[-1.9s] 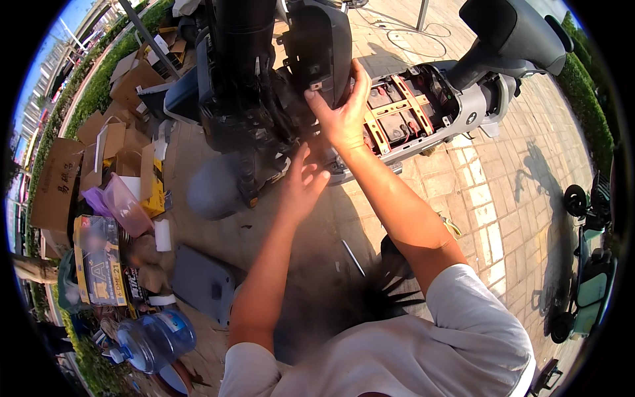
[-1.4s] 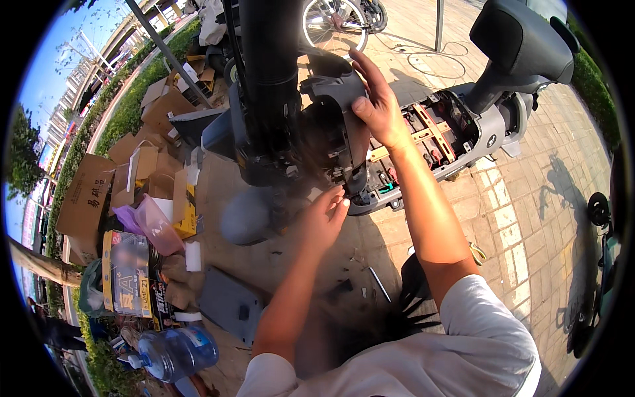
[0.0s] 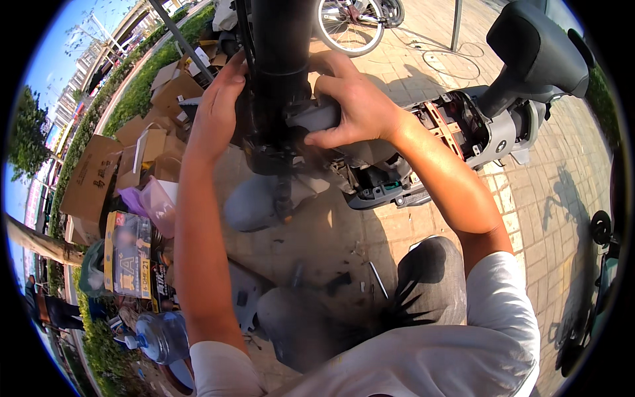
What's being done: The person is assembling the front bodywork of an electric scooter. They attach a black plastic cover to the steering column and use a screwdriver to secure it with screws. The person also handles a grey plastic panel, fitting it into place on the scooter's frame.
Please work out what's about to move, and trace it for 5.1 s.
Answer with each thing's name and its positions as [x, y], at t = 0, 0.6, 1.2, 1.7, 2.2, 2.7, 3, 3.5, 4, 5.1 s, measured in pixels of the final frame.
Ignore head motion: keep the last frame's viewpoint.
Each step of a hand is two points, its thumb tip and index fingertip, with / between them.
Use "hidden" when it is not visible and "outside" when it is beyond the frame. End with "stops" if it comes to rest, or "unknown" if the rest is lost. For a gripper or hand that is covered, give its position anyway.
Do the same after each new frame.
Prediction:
dark grey plastic column cover: [332, 124] [337, 119] [346, 116] [346, 118] [322, 132] [306, 129] [303, 134] [307, 145] [311, 146] [289, 154]
left hand: [234, 78]/[248, 55] [230, 72]/[240, 66] [259, 53]/[269, 63] [253, 57]/[269, 62] [230, 66]/[244, 68] [202, 51]/[222, 61] [205, 73]/[208, 81] [233, 83]/[228, 91] [206, 65]/[234, 95] [238, 65]/[241, 69]
right hand: [317, 135]/[322, 94] [340, 143]/[356, 69] [367, 169]/[376, 122] [379, 153]/[375, 118] [383, 155]/[380, 122] [372, 145]/[373, 111] [373, 152]/[367, 116] [380, 150]/[378, 115] [384, 149]/[386, 116] [365, 159]/[358, 125]

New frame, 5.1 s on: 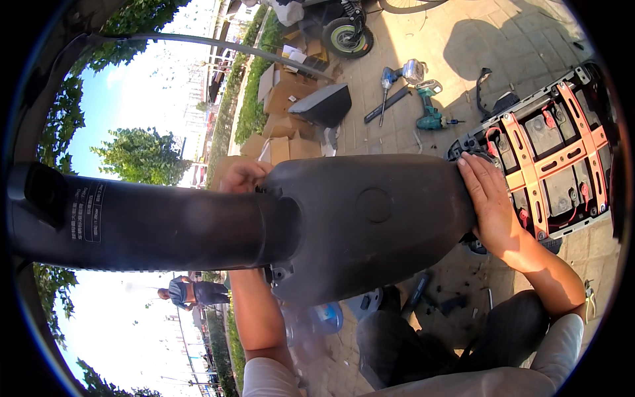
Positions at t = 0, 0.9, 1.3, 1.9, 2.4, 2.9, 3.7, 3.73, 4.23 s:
dark grey plastic column cover: [369, 220] [333, 253] [365, 230] [403, 229] [377, 242] [378, 240] [407, 217] [404, 219] [408, 225]
left hand: [243, 187]/[256, 175] [237, 173]/[274, 147] [216, 180]/[257, 163] [234, 162]/[285, 171] [282, 179]/[292, 163] [277, 158]/[288, 144] [265, 177]/[288, 156] [255, 181]/[279, 157] [234, 216]/[267, 174]
right hand: [477, 203]/[461, 161] [312, 258]/[293, 180] [395, 273]/[364, 157] [409, 258]/[396, 169] [384, 251]/[356, 202] [359, 292]/[389, 148] [295, 115]/[311, 113] [293, 118]/[309, 117] [292, 128]/[306, 112]

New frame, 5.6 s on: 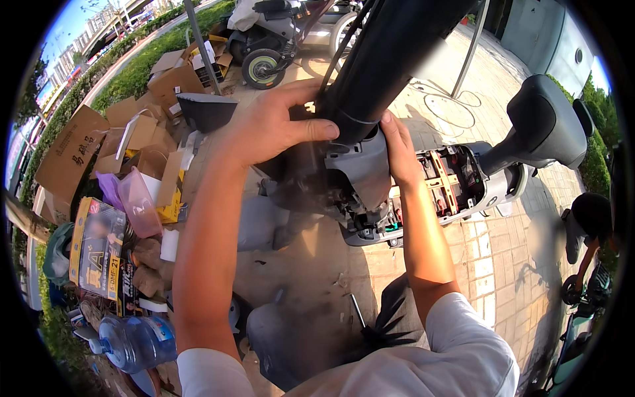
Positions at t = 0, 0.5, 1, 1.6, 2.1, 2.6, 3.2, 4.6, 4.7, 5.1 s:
dark grey plastic column cover: [367, 171] [366, 170] [367, 171] [369, 170] [356, 167] [362, 167] [371, 163] [323, 162] [323, 162] [333, 173]
left hand: [332, 137]/[330, 93] [332, 134]/[330, 96] [318, 118]/[319, 94] [324, 120]/[317, 88] [308, 110]/[307, 85] [315, 99]/[315, 81] [322, 103]/[307, 89] [285, 80]/[279, 76] [288, 81]/[280, 76] [311, 96]/[303, 86]
right hand: [383, 113]/[363, 104] [382, 119]/[355, 105] [383, 118]/[357, 104] [382, 120]/[357, 104] [380, 121]/[355, 106] [391, 120]/[363, 106] [400, 125]/[370, 108] [381, 166]/[367, 168] [383, 164]/[367, 167] [383, 172]/[381, 177]

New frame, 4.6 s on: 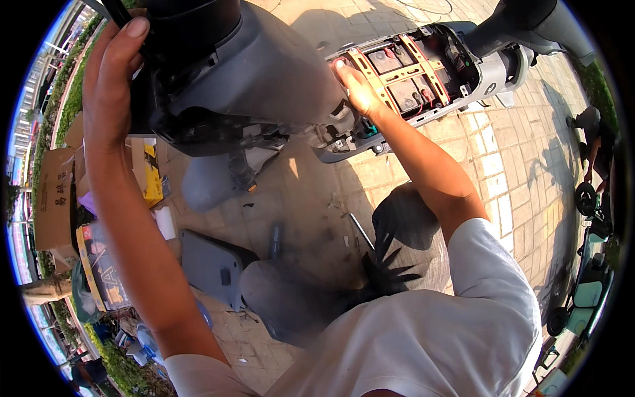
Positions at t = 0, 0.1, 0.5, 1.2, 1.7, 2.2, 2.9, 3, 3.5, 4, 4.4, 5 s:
dark grey plastic column cover: [266, 79] [266, 80] [282, 87] [251, 78] [263, 76] [252, 84] [256, 82] [258, 83] [249, 83] [261, 87] [247, 89] [271, 81]
left hand: [130, 28]/[140, 24] [130, 27]/[142, 22] [150, 26]/[162, 16] [147, 30]/[163, 12] [113, 42]/[138, 22] [121, 41]/[141, 22] [135, 25]/[160, 9] [135, 21]/[164, 9] [129, 19]/[147, 31] [138, 35]/[165, 12] [122, 47]/[153, 24] [91, 51]/[118, 23]
right hand: [336, 63]/[323, 70] [338, 61]/[323, 69] [341, 69]/[343, 76] [256, 142]/[271, 26] [220, 124]/[236, 41] [320, 48]/[337, 46] [341, 80]/[347, 92] [343, 81]/[347, 93] [343, 89]/[354, 97] [345, 88]/[348, 99] [344, 91]/[352, 102] [245, 43]/[237, 14]

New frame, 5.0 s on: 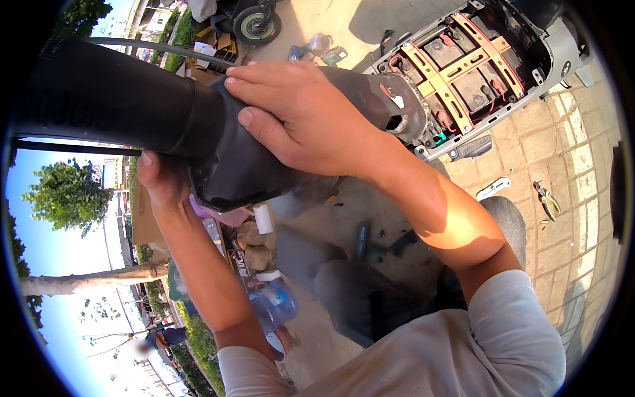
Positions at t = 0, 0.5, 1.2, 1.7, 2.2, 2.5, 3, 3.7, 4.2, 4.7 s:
dark grey plastic column cover: [288, 139] [281, 122] [280, 128] [288, 120] [288, 124] [297, 118] [320, 103] [321, 106] hidden hidden
left hand: [138, 152]/[156, 101] [142, 149]/[161, 100] [210, 153]/[189, 91] [202, 148]/[183, 100] [154, 142]/[171, 107] [131, 160]/[176, 92] [245, 177]/[197, 132] [229, 172]/[195, 144] unknown
right hand: [249, 115]/[235, 85] [318, 149]/[307, 59] [312, 72]/[321, 50] [380, 61]/[396, 66] [374, 76]/[390, 85] [378, 78]/[398, 93] [366, 71]/[354, 77] [364, 70]/[352, 73] [372, 116]/[382, 124] [390, 248]/[389, 240]

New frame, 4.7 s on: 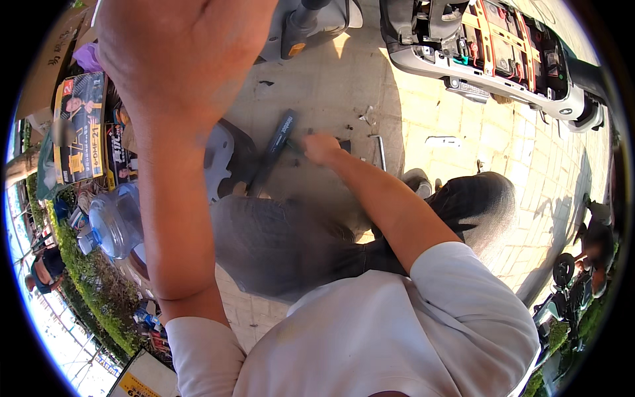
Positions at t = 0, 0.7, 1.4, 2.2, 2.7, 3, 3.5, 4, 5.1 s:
green-handled screwdriver: hidden [442, 191] [460, 172] [472, 157] [532, 130] [569, 66] [562, 35] [564, 30] hidden
small screw: hidden hidden hidden hidden [448, 83] outside outside outside hidden
right hand: [310, 154]/[310, 145] [470, 149]/[474, 131] [442, 193]/[453, 185] [485, 158]/[478, 160] [555, 142]/[550, 132] unknown

